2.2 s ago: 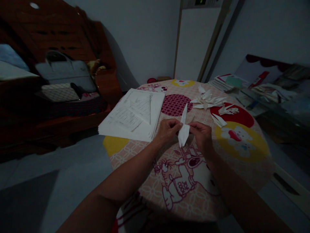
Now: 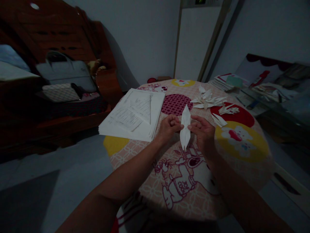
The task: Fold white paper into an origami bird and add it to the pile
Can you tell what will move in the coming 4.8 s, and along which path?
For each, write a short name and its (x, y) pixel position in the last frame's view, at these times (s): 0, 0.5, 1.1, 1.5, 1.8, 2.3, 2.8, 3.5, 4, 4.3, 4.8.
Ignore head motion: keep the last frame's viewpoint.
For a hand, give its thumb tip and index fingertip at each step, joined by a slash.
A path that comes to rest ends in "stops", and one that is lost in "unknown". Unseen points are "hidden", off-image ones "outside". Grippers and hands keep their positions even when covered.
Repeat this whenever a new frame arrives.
white folded paper origami bird: (186, 127) (186, 126) (186, 120) (186, 120) (185, 121) (186, 121) (182, 136) (182, 137) (183, 137) (184, 135) (192, 132)
left hand: (186, 127)/(179, 123) (185, 128)/(185, 123) (184, 126)/(186, 126) (184, 125)/(186, 124) (183, 125)/(183, 125) (183, 125)/(184, 125) (187, 126)/(184, 128) (185, 127)/(179, 130) (184, 127)/(181, 129) (184, 126)/(182, 125) (187, 131)/(187, 127)
right hand: (189, 126)/(191, 117) (187, 127)/(188, 122) (186, 127)/(185, 124) (188, 127)/(186, 126) (187, 127)/(185, 125) (187, 127)/(186, 125) (188, 128)/(188, 128) (185, 127)/(183, 128) (186, 128)/(183, 124) (187, 126)/(184, 126) (191, 126)/(188, 128)

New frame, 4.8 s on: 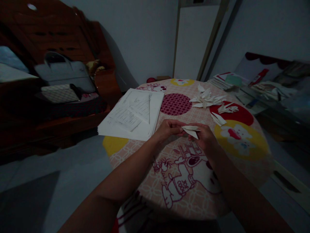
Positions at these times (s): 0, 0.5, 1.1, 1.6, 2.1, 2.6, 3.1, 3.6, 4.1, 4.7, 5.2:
white folded paper origami bird: (191, 131) (187, 118) (185, 118) (188, 121) (187, 122) (186, 121) (181, 118) (182, 118) (181, 121) (178, 125) (183, 118)
left hand: (186, 130)/(186, 126) (184, 124)/(183, 126) (183, 124)/(182, 126) (185, 128)/(183, 121) (185, 127)/(181, 128) (183, 125)/(179, 126) (180, 122)/(173, 120) (181, 122)/(174, 119) (184, 121)/(178, 127) (180, 119)/(175, 125) (186, 124)/(177, 131)
right hand: (190, 126)/(187, 128) (190, 123)/(187, 126) (190, 122)/(190, 121) (187, 123)/(187, 126) (187, 124)/(186, 129) (186, 124)/(185, 129) (183, 126)/(182, 131) (183, 126)/(183, 132) (181, 130)/(183, 137) (180, 131)/(182, 139) (185, 125)/(186, 133)

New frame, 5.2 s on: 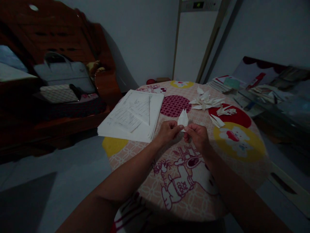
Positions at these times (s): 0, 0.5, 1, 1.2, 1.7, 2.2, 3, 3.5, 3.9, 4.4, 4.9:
white folded paper origami bird: (183, 120) (184, 120) (184, 123) (184, 123) (185, 122) (187, 122) (191, 127) (193, 127) (193, 127) (193, 127) (188, 123)
left hand: (186, 125)/(177, 133) (186, 128)/(178, 130) (183, 129)/(178, 132) (183, 129)/(180, 133) (183, 128)/(183, 130) (182, 127)/(182, 123) (182, 126)/(182, 121) (185, 127)/(185, 123) (184, 127)/(185, 124) (184, 127)/(184, 127) (186, 128)/(181, 130)
right hand: (185, 127)/(186, 135) (188, 125)/(188, 123) (191, 125)/(188, 126) (191, 126)/(188, 128) (187, 129)/(187, 127) (185, 129)/(187, 131) (183, 130)/(184, 127) (183, 130)/(185, 125) (184, 131)/(186, 124) (184, 131)/(185, 128) (184, 130)/(184, 127)

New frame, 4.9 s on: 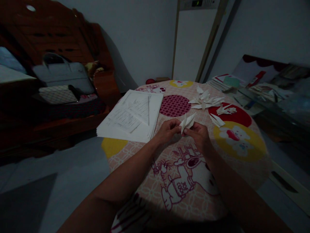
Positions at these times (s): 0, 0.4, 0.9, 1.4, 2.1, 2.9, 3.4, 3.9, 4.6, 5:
white folded paper origami bird: (187, 123) (185, 123) (185, 122) (186, 122) (182, 119) (184, 123) (184, 124) (183, 128) stops
right hand: (183, 130)/(183, 126) (183, 131)/(184, 131) (183, 129)/(187, 134) (183, 130)/(186, 134) (183, 128)/(183, 131) (185, 129)/(186, 134) (182, 132)/(184, 136) (180, 134)/(184, 138) (179, 135)/(184, 140) (180, 139)/(181, 140)

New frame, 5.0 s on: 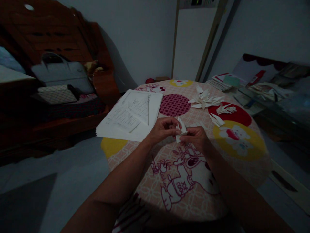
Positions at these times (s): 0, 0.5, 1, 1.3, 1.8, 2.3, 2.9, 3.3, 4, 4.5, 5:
white folded paper origami bird: (182, 129) (181, 132) (181, 132) (180, 133) (181, 130) (181, 127) (179, 122) (179, 121) (186, 123) (187, 124) (188, 124)
left hand: (183, 133)/(179, 129) (183, 132)/(176, 130) (184, 130)/(176, 131) (182, 129)/(175, 128) (174, 115)/(177, 114) (185, 128)/(175, 133) (184, 126)/(176, 131) (185, 130)/(177, 132) (180, 129)/(181, 128) (182, 129)/(183, 127) (187, 128)/(183, 127)
right hand: (180, 139)/(181, 139) (180, 140)/(179, 139) (179, 140)/(180, 141) (178, 140)/(181, 142) (178, 138)/(181, 140) (179, 134)/(182, 139) (183, 129)/(185, 137) (184, 127)/(185, 133) (182, 128)/(182, 124) (196, 119)/(186, 125) (187, 125)/(185, 129)

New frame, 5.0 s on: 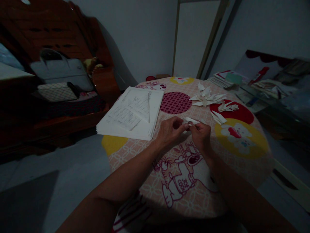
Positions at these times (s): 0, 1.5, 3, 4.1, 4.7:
left hand: (189, 125)/(184, 125) (180, 117)/(181, 121) (179, 120)/(181, 120) (179, 122)/(176, 122) (186, 122)/(183, 125)
right hand: (188, 123)/(186, 126) (193, 119)/(193, 122) (194, 117)/(192, 121) (194, 118)/(193, 122) (194, 118)/(195, 124)

